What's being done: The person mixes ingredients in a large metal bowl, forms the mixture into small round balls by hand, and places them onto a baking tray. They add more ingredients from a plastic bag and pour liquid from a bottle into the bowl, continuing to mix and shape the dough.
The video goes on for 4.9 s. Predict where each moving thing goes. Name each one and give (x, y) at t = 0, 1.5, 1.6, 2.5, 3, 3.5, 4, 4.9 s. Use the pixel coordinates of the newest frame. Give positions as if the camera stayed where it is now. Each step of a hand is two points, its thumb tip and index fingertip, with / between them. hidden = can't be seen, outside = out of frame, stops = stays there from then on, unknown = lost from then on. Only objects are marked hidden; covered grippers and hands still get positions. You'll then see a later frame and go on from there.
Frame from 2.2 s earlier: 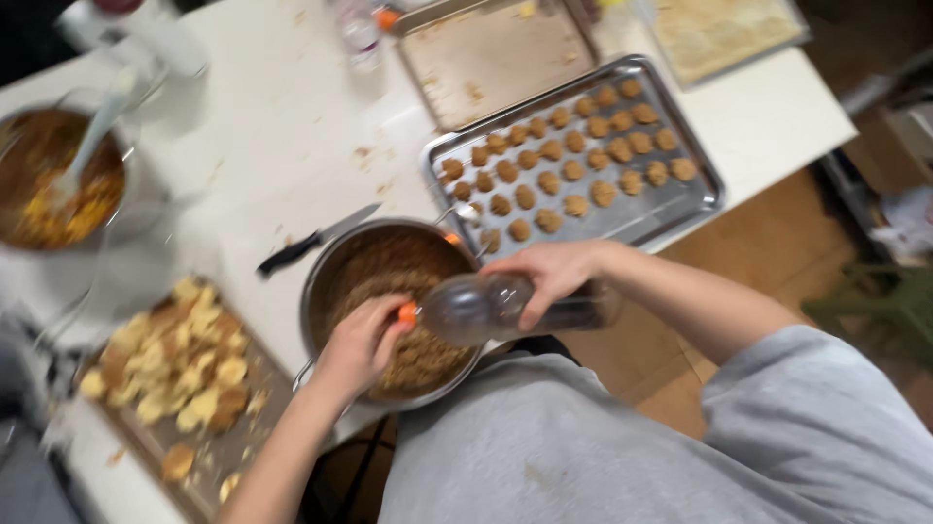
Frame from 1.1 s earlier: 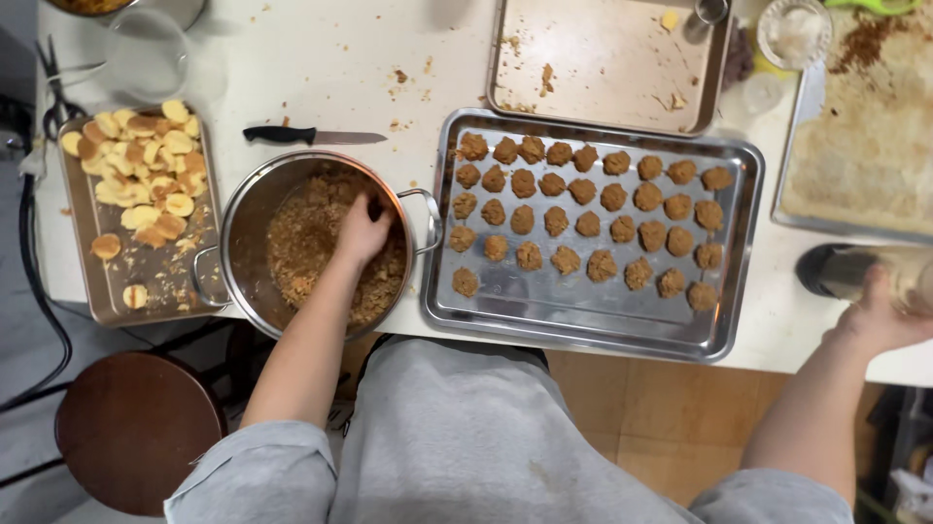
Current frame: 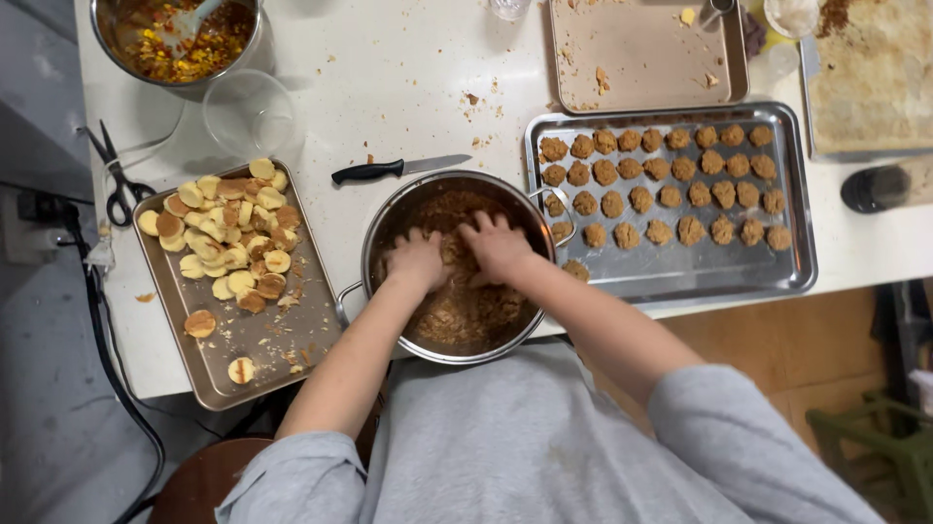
brown crumbly dough mixture: (459, 284) (439, 280) (441, 281) (449, 274) (445, 273) (445, 269) (439, 271) (439, 277)
left hand: (452, 277)/(433, 238) (428, 228)/(435, 225) (436, 229)/(440, 227) (439, 266)/(435, 275) (422, 262)/(406, 217) (430, 261)/(416, 233) (432, 254)/(418, 222) (419, 230)/(408, 213)
right hand: (474, 292)/(465, 233) (443, 228)/(436, 239) (448, 223)/(442, 241) (459, 254)/(464, 265) (421, 268)/(421, 248) (446, 272)/(457, 278) (437, 286)/(460, 257) (439, 219)/(434, 244)

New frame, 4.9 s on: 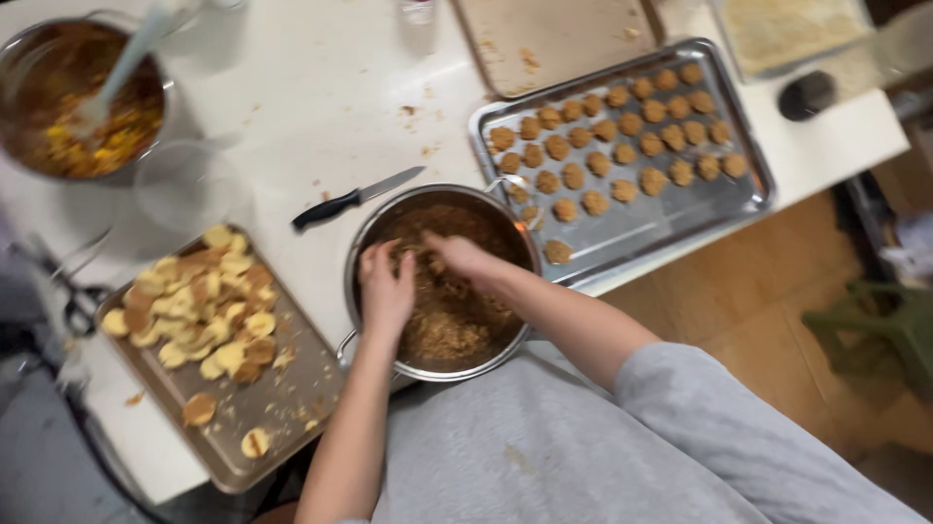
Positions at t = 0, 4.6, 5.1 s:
brown crumbly dough mixture: (440, 295) (401, 206) (414, 211)
left hand: (408, 256)/(391, 242) (389, 223)/(386, 221) (394, 223)/(390, 220)

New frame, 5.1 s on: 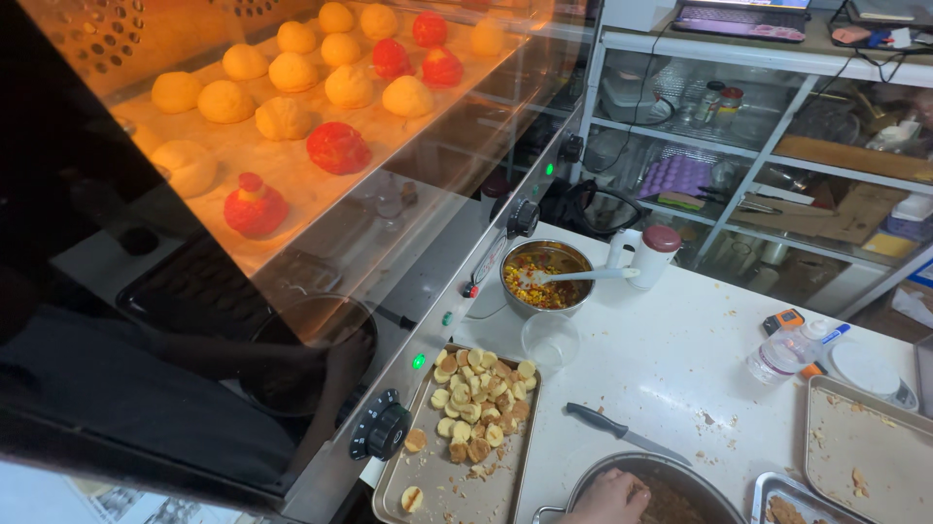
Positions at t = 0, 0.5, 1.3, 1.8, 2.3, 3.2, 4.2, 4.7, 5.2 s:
brown crumbly dough mixture: (668, 507) (679, 519) outside outside outside outside outside outside outside
left hand: (645, 497)/(637, 494) (656, 506)/(650, 499) (674, 518)/(685, 515) (691, 503)/(682, 477) outside/(659, 497) outside outside outside outside

